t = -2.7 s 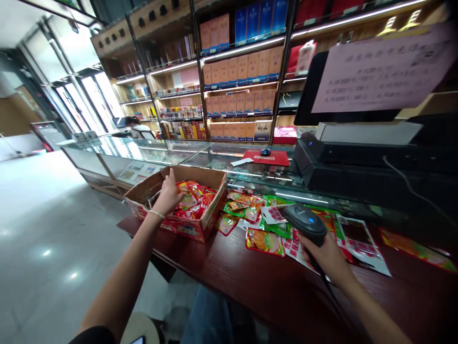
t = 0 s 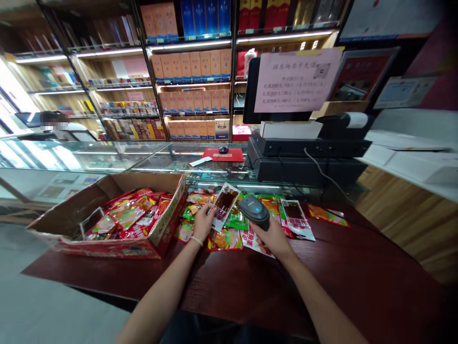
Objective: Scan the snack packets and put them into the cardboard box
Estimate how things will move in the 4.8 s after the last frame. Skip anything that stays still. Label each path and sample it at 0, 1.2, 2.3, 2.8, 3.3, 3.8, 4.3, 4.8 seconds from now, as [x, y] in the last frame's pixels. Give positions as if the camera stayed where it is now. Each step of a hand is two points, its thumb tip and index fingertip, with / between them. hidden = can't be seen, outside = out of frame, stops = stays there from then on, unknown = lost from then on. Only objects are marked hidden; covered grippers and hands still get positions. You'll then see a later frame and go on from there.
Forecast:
black handheld barcode scanner: [255, 212] [260, 210] [264, 207] [265, 207] [255, 211] [259, 210] [260, 210] [266, 205]
white packet with dark snack: [224, 204] [136, 211] stops
red and orange snack packet: hidden [209, 210] [219, 203] [222, 204] [219, 204] [222, 195] [135, 213] [138, 217]
left hand: [216, 209]/[217, 209] [164, 202]/[171, 195] [225, 212]/[222, 209] [220, 211]/[225, 205] [217, 202]/[213, 210] [218, 196]/[219, 196] [133, 200]/[132, 191] [173, 198]/[175, 190]
right hand: [250, 223]/[254, 215] [251, 220]/[257, 224] [254, 217]/[260, 222] [256, 216]/[260, 221] [250, 222]/[255, 217] [252, 221]/[258, 220] [251, 220]/[258, 223] [258, 215]/[264, 219]

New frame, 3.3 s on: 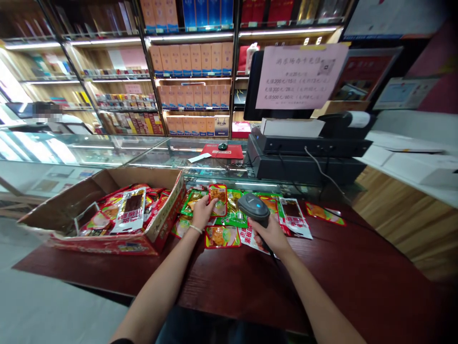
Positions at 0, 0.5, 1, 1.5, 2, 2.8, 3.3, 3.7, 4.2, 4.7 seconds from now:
black handheld barcode scanner: [254, 208] [258, 208] [259, 207] [265, 203] [277, 200] [274, 201] [273, 201] [264, 204] stops
red and orange snack packet: [218, 201] [221, 191] [132, 208] [135, 213] [138, 217] stops
green snack packet: [233, 209] [233, 209] [233, 209] [233, 209] [235, 207] [232, 211] [233, 206] [226, 191] [224, 189] [144, 163]
left hand: [216, 199]/[211, 207] [217, 192]/[218, 192] [130, 195]/[129, 186] [171, 194]/[173, 186] [238, 211]/[231, 203] [234, 225]/[230, 210] [228, 211]/[227, 208] [219, 198]/[218, 198] [216, 196]/[216, 194] [138, 186]/[140, 176]
right hand: [249, 220]/[254, 215] [251, 218]/[257, 218] [250, 218]/[257, 220] [257, 213]/[262, 216] [268, 207]/[273, 214] [266, 208]/[270, 214] [263, 208]/[269, 215] [258, 214]/[264, 208] [256, 216]/[261, 215] [254, 216]/[259, 221]

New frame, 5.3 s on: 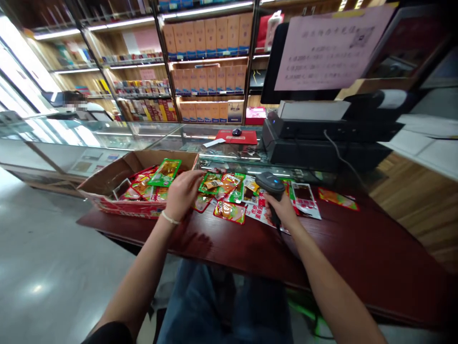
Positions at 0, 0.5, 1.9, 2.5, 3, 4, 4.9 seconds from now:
black handheld barcode scanner: [270, 185] [275, 182] [257, 194] [265, 189] [268, 187] [269, 186] [253, 196]
red and orange snack packet: [230, 212] [236, 212] [225, 177] [231, 181] [168, 162] hidden hidden
small white and orange snack packet: [213, 183] [213, 183] [213, 183] [213, 183] [213, 183] [215, 183] [230, 183]
left hand: [202, 181]/[205, 175] [239, 224]/[240, 206] [226, 181]/[219, 179] [231, 180]/[224, 178] [166, 164]/[169, 157] [216, 188]/[220, 181] [232, 191]/[229, 181]
right hand: [263, 193]/[268, 199] [266, 192]/[272, 199] [254, 205]/[256, 194] [260, 197]/[265, 196] [260, 195]/[266, 198] [262, 193]/[265, 201] [250, 205]/[253, 196]

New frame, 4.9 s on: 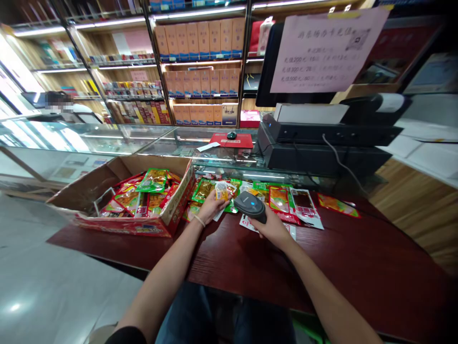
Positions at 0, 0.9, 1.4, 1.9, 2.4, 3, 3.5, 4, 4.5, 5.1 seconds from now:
black handheld barcode scanner: [250, 206] [253, 205] [262, 200] [264, 198] [270, 194] [270, 196] [259, 200] [258, 202] [267, 197] [260, 198]
small white and orange snack packet: [225, 192] [227, 192] [156, 156] hidden hidden hidden hidden hidden hidden hidden
red and orange snack packet: [224, 194] [224, 194] [224, 194] [224, 194] [226, 190] [217, 191] [219, 190] [224, 191] [226, 190] [139, 188]
left hand: [227, 201]/[224, 189] [230, 200]/[228, 191] [155, 170]/[156, 158] [173, 182]/[181, 176] [225, 206]/[227, 192] [217, 191]/[219, 188] [220, 193]/[222, 184] [225, 197]/[224, 190] [225, 192]/[221, 187] [143, 180]/[138, 168]
right hand: [248, 218]/[250, 207] [250, 217]/[253, 212] [255, 209]/[261, 213] [257, 207]/[262, 212] [264, 203]/[268, 208] [261, 204]/[267, 205] [255, 211]/[260, 202] [254, 212]/[258, 208] [260, 206]/[266, 207] [253, 207]/[259, 211]

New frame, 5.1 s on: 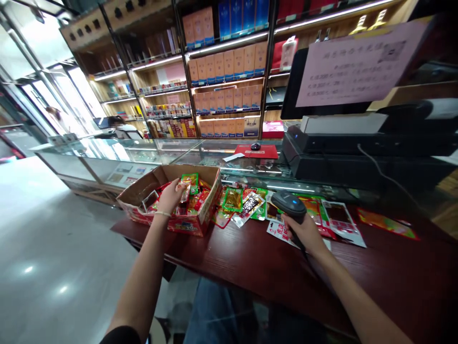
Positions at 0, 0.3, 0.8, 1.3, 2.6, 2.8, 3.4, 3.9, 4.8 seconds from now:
black handheld barcode scanner: [289, 205] [289, 205] [290, 206] [293, 204] [301, 203] [294, 206] [295, 206] [305, 199] [326, 233]
red and orange snack packet: [180, 190] [181, 194] [181, 201] stops
green snack packet: [233, 200] [233, 200] [234, 195] [250, 201] [247, 195] [255, 198] [255, 197] [208, 167] [174, 189]
white packet with dark snack: [248, 207] [248, 207] [248, 207] [248, 207] [248, 207] [248, 207] [248, 207] [248, 207] [265, 230]
left hand: [184, 184]/[180, 174] [188, 183]/[191, 177] [245, 200]/[239, 193] [247, 214]/[249, 199] [242, 193]/[244, 194] [253, 202]/[251, 197] [252, 201]/[250, 194] [204, 175]/[200, 165] [264, 227]/[262, 215]
right hand: [282, 214]/[288, 219] [281, 214]/[288, 222] [283, 213]/[288, 220] [285, 213]/[289, 220] [291, 211]/[296, 218] [287, 214]/[293, 209] [288, 214]/[293, 215] [295, 208]/[300, 216] [316, 245]/[319, 244]

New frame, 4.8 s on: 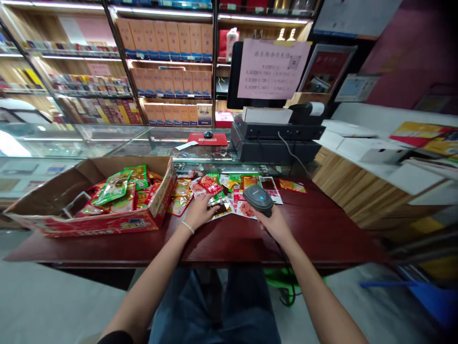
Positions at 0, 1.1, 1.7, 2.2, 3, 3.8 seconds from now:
black handheld barcode scanner: [258, 200] [251, 192] [256, 189] [246, 175] [242, 185] [240, 181]
white packet with dark snack: [218, 208] [213, 219] [219, 221] [210, 188] [215, 186] [120, 185]
left hand: [217, 206]/[215, 197] [213, 218]/[212, 199] [217, 213]/[220, 213] [209, 184]/[208, 185] [212, 190]/[213, 188] [111, 182]/[104, 173]
right hand: [252, 209]/[255, 209] [248, 203]/[250, 194] [252, 198]/[253, 193] [241, 183]/[246, 185] [238, 192]/[242, 191] [233, 190]/[238, 198]

